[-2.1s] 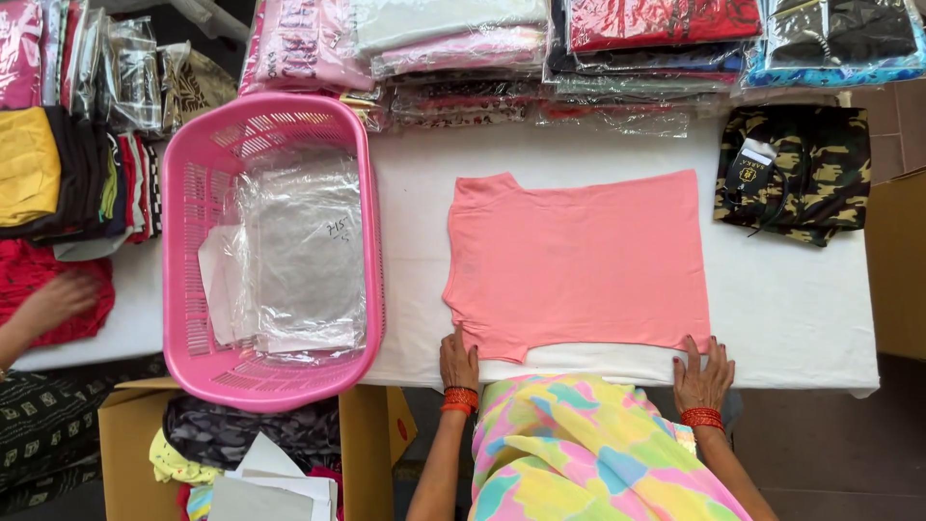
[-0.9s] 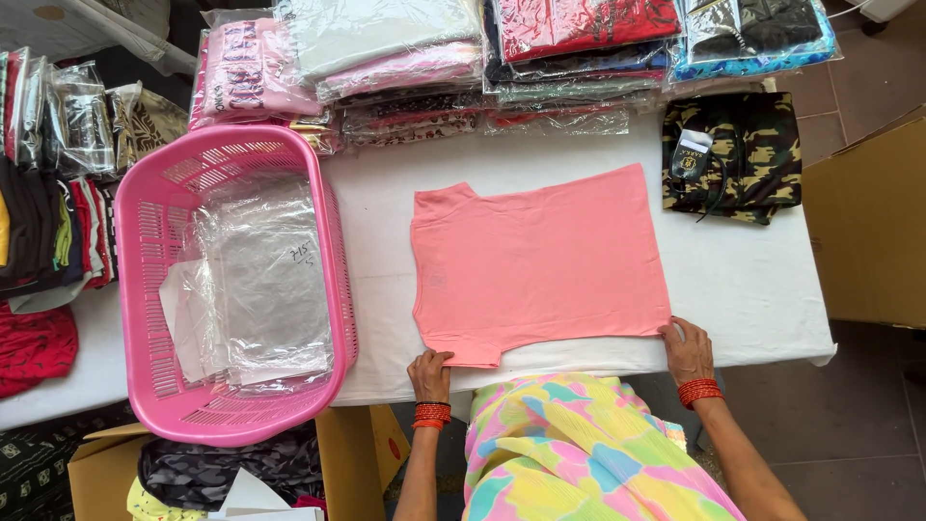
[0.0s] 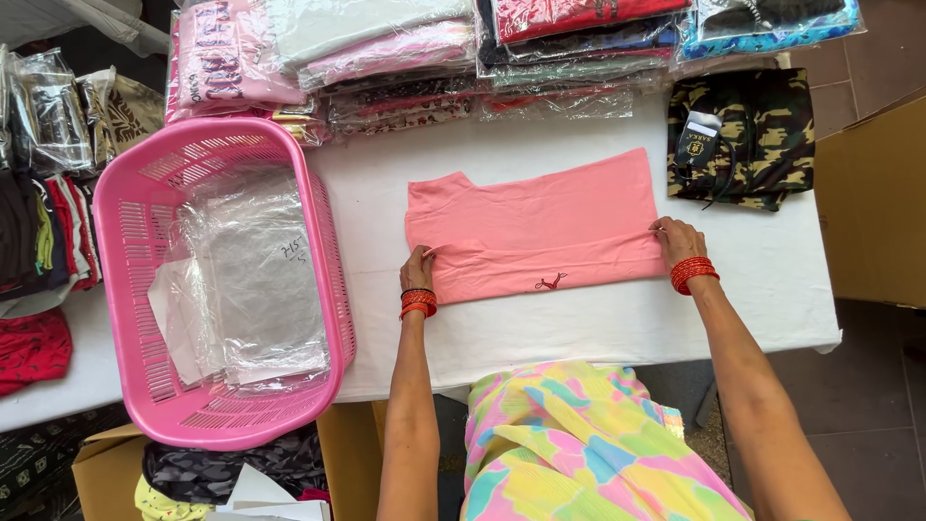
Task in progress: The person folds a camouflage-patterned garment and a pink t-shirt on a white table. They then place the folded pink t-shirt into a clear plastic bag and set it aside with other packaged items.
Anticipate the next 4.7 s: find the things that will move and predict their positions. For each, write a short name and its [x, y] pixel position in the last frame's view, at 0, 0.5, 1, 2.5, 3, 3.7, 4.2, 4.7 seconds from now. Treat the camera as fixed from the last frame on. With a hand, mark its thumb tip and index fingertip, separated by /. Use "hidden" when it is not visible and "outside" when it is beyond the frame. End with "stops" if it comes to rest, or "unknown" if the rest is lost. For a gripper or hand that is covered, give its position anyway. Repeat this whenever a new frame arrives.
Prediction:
left hand: [430, 257]/[430, 252] [425, 286]/[415, 285] [421, 306]/[415, 307] [423, 309]/[422, 316] [425, 309]/[423, 317] [424, 317]/[423, 322] stops
right hand: [659, 231]/[654, 229] [654, 263]/[676, 247] [664, 275]/[678, 261] [647, 291]/[660, 281] [651, 296]/[664, 290] [677, 280]/[679, 272] [596, 309]/[604, 273] [603, 305]/[622, 268]

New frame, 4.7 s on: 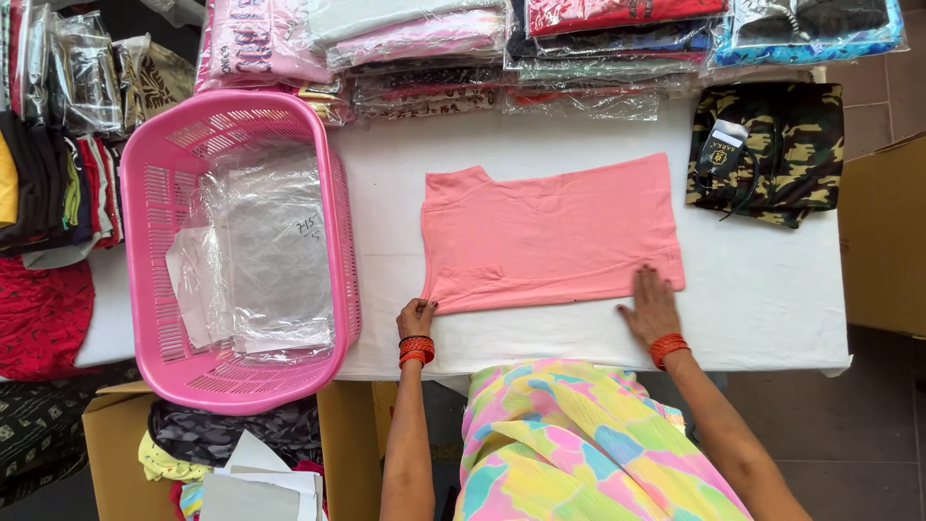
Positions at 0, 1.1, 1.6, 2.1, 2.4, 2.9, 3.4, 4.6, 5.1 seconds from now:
pink t-shirt: [551, 237] [559, 240] [567, 252] [558, 252] [561, 263] [553, 265] [546, 260] [548, 254] [555, 251]
left hand: [433, 304]/[429, 306] [448, 222]/[440, 195] [442, 194]/[447, 174] [443, 204]/[451, 200] [450, 240]/[457, 240] [444, 257]/[451, 245] [466, 244]/[462, 239] [452, 222]/[430, 197] [470, 267]/[449, 244]
right hand: [618, 301]/[640, 265] [655, 204]/[652, 173] [657, 176]/[645, 158] [661, 181]/[655, 184] [670, 222]/[660, 223] [673, 233]/[663, 231] [641, 228]/[646, 220] [656, 219]/[687, 215] [662, 221]/[687, 228]

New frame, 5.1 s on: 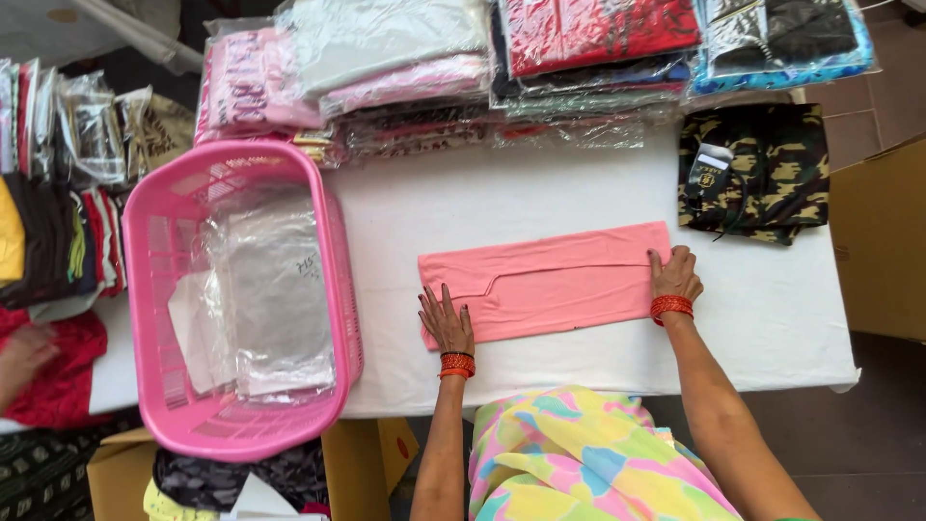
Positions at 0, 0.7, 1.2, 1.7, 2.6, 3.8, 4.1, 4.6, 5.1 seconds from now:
pink t-shirt: [547, 284] [496, 292] [479, 296] [465, 295] [475, 299] [465, 293] [465, 292] [463, 297] [508, 289]
left hand: [465, 303]/[443, 282] [430, 296]/[443, 287] [404, 291]/[432, 289] [427, 300]/[424, 298] [479, 287]/[466, 255] [438, 274]/[423, 248] [430, 267]/[413, 242] [489, 264]/[509, 238] [521, 245]/[518, 237]
right hand: [649, 250]/[674, 256] [520, 251]/[529, 251] [432, 291]/[442, 284] [470, 312]/[473, 283] [500, 256]/[511, 244] [492, 284]/[517, 253] [508, 292]/[539, 267] [505, 323]/[522, 310] [563, 288]/[566, 279]

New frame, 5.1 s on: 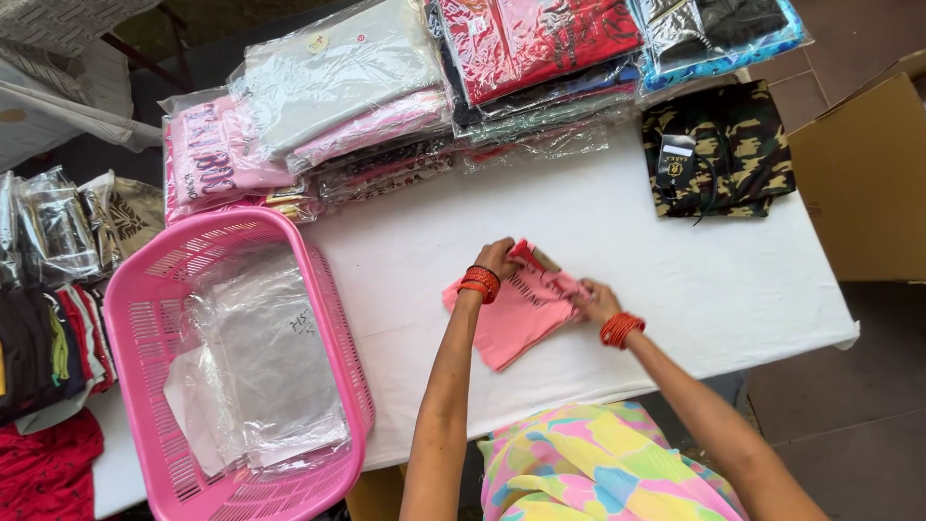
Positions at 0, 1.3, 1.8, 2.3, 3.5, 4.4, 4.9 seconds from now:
pink t-shirt: [515, 307] [570, 295] [569, 293] [569, 296] [579, 277] [567, 292] [570, 286]
left hand: [519, 261]/[515, 254] [516, 277]/[516, 261] [499, 262]/[503, 255] [511, 255]/[508, 254] [523, 237]/[529, 218] [589, 231]/[594, 203] [553, 282]/[551, 248]
right hand: [568, 295]/[569, 286] [580, 337]/[568, 307] [592, 343]/[585, 310] [584, 230]/[586, 221] [550, 359]/[533, 325] [582, 387]/[585, 349] [531, 376]/[525, 336]

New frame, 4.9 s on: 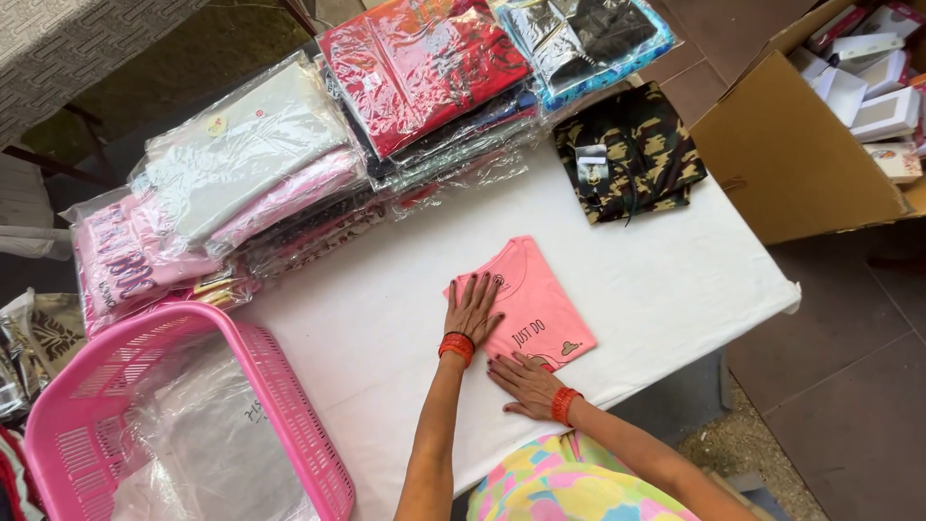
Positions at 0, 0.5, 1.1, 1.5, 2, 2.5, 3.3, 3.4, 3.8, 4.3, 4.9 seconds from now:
pink t-shirt: [522, 311] [522, 313] [518, 318] [503, 316] [519, 321] [517, 319] [516, 318] [514, 319] [516, 323] [518, 322] [523, 332]
left hand: [505, 310]/[497, 276] [497, 294]/[474, 266] [481, 336]/[455, 309] [555, 387]/[550, 352] [573, 400]/[568, 365] [579, 387]/[561, 351] [543, 378]/[515, 353] [543, 391]/[514, 363] [501, 374]/[475, 360] [509, 366]/[486, 359] [501, 350]/[490, 348]
right hand: [502, 411]/[488, 371] [528, 396]/[525, 355] [568, 371]/[589, 333] [527, 334]/[521, 298] [500, 261]/[497, 224] [478, 345]/[447, 328] [551, 351]/[538, 314] [565, 341]/[561, 303] [564, 339]/[576, 302] [555, 319]/[568, 313] [544, 314]/[551, 295]

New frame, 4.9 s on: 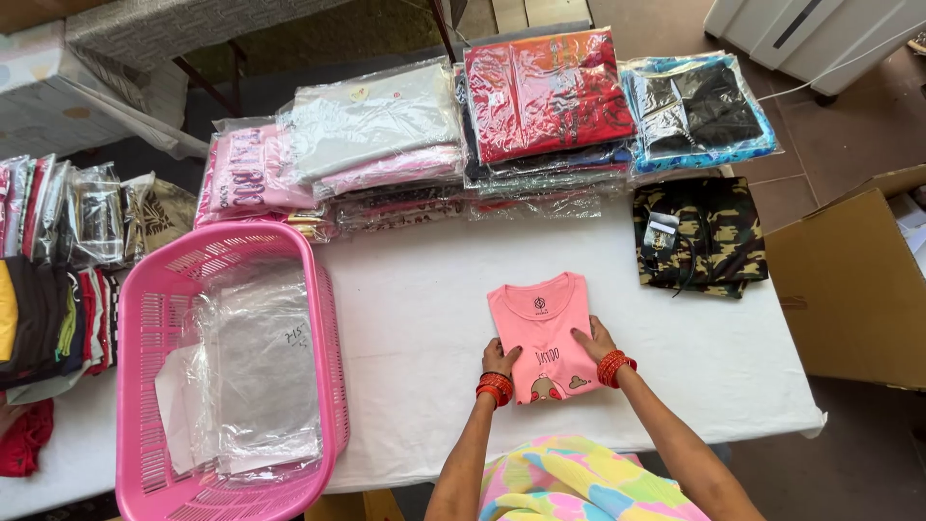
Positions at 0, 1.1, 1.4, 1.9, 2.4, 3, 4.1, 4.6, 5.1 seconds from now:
pink t-shirt: [544, 339] [583, 345] [721, 253] [711, 221] [704, 220] [705, 225] [704, 211] stops
left hand: [519, 346]/[509, 342] [560, 328]/[557, 319] [695, 227]/[687, 206] [642, 227]/[639, 210] [651, 222]/[634, 218] [648, 214]/[640, 200] [440, 463]/[433, 462] outside outside
right hand: [570, 329]/[581, 315] [612, 337]/[611, 317] [745, 269]/[746, 248] [720, 250]/[736, 239] [739, 236]/[743, 228] [757, 242]/[772, 240] [630, 289]/[638, 260] [605, 326]/[612, 300] [604, 335]/[607, 309]

